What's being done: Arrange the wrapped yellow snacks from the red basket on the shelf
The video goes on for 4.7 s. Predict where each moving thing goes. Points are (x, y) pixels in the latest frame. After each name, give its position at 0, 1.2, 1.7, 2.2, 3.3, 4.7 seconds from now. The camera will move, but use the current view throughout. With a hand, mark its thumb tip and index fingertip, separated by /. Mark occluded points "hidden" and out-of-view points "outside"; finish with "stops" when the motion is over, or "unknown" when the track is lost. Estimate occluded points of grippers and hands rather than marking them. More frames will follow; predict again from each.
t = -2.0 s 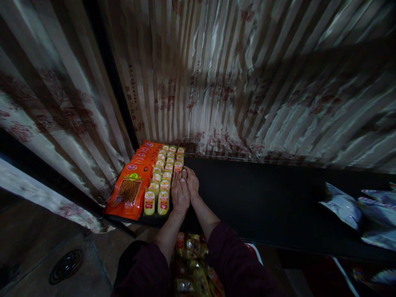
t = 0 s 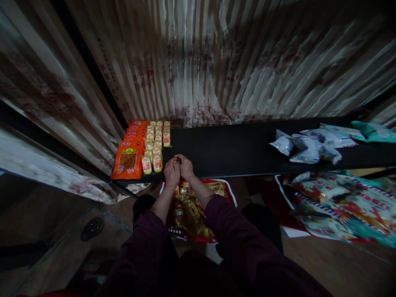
yellow wrapped snack with red label: hidden hidden (186, 218) (190, 213) (188, 206) (190, 199)
left hand: (175, 162)/(178, 159) (180, 205)/(184, 201) (185, 224)/(185, 215) (189, 213)/(189, 204) (182, 204)/(180, 201) (189, 200)/(184, 194)
right hand: (178, 161)/(175, 157) (186, 199)/(181, 197) (187, 213)/(185, 213) (193, 205)/(193, 204) (196, 209)/(196, 201) (196, 206)/(195, 201)

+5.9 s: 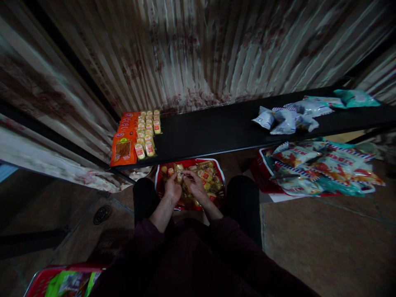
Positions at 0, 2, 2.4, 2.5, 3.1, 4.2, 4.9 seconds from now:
yellow wrapped snack with red label: (179, 175) (178, 173) (180, 175) (180, 175) (181, 174) (180, 170) (175, 162)
left hand: (177, 172)/(178, 171) (177, 175)/(179, 173) (177, 174)/(177, 173) (177, 175)/(176, 173) (179, 175)/(176, 173) (180, 177)/(178, 171) (174, 170)/(173, 163)
right hand: (184, 177)/(182, 174) (182, 176)/(180, 175) (184, 177)/(184, 174) (186, 177)/(184, 175) (186, 176)/(183, 174) (185, 174)/(184, 171) (179, 167)/(178, 163)

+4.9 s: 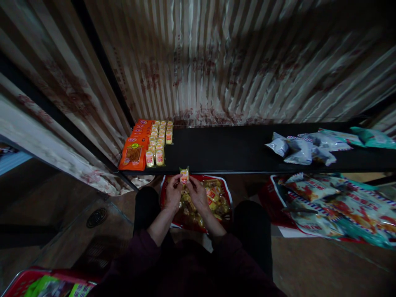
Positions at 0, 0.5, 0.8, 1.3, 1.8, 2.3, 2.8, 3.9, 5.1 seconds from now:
yellow wrapped snack with red label: (184, 176) (180, 166) (179, 160) (176, 154) (174, 148) (172, 144) (170, 141) stops
left hand: (182, 184)/(182, 176) (178, 174)/(178, 165) (176, 168)/(177, 160) (174, 163)/(176, 156) (174, 160)/(174, 150) (174, 158)/(175, 148) (174, 157)/(175, 145) (173, 155)/(173, 144) (175, 158)/(178, 151)
right hand: (188, 181)/(187, 176) (185, 170)/(184, 166) (183, 164)/(182, 160) (181, 157)/(179, 154) (178, 153)/(176, 150) (176, 149)/(174, 146) (174, 146)/(173, 144) (174, 145)/(172, 142) (179, 152)/(175, 149)

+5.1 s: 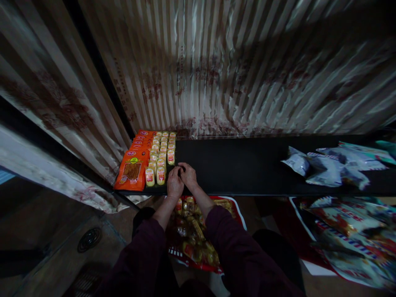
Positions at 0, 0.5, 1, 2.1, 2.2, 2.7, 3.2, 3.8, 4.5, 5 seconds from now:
yellow wrapped snack with red label: hidden hidden hidden (193, 245) (193, 241) (192, 234) (193, 233) (191, 229) (192, 228) (192, 223)
left hand: (178, 176)/(181, 168) (180, 189)/(185, 181) (183, 216)/(190, 208) (193, 252)/(193, 237) (194, 248)/(193, 234) (191, 236)/(189, 227) (192, 235)/(189, 229) (190, 234)/(187, 228) (192, 234)/(189, 227) (193, 236)/(190, 225)
right hand: (182, 169)/(177, 164) (186, 182)/(180, 177) (190, 208)/(183, 202) (196, 232)/(192, 231) (196, 231)/(192, 230) (199, 228)/(197, 221) unknown

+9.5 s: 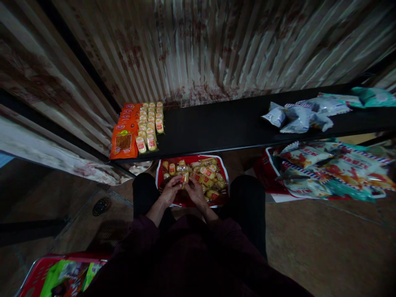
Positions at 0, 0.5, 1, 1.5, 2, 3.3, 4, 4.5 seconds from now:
yellow wrapped snack with red label: (185, 179) (184, 179) (179, 170) (173, 154) (169, 143) (161, 130) stops
left hand: (183, 186)/(181, 177) (183, 185)/(181, 177) (179, 178)/(176, 170) (173, 163)/(171, 158) (166, 155)/(167, 148) (168, 148)/(165, 135) stops

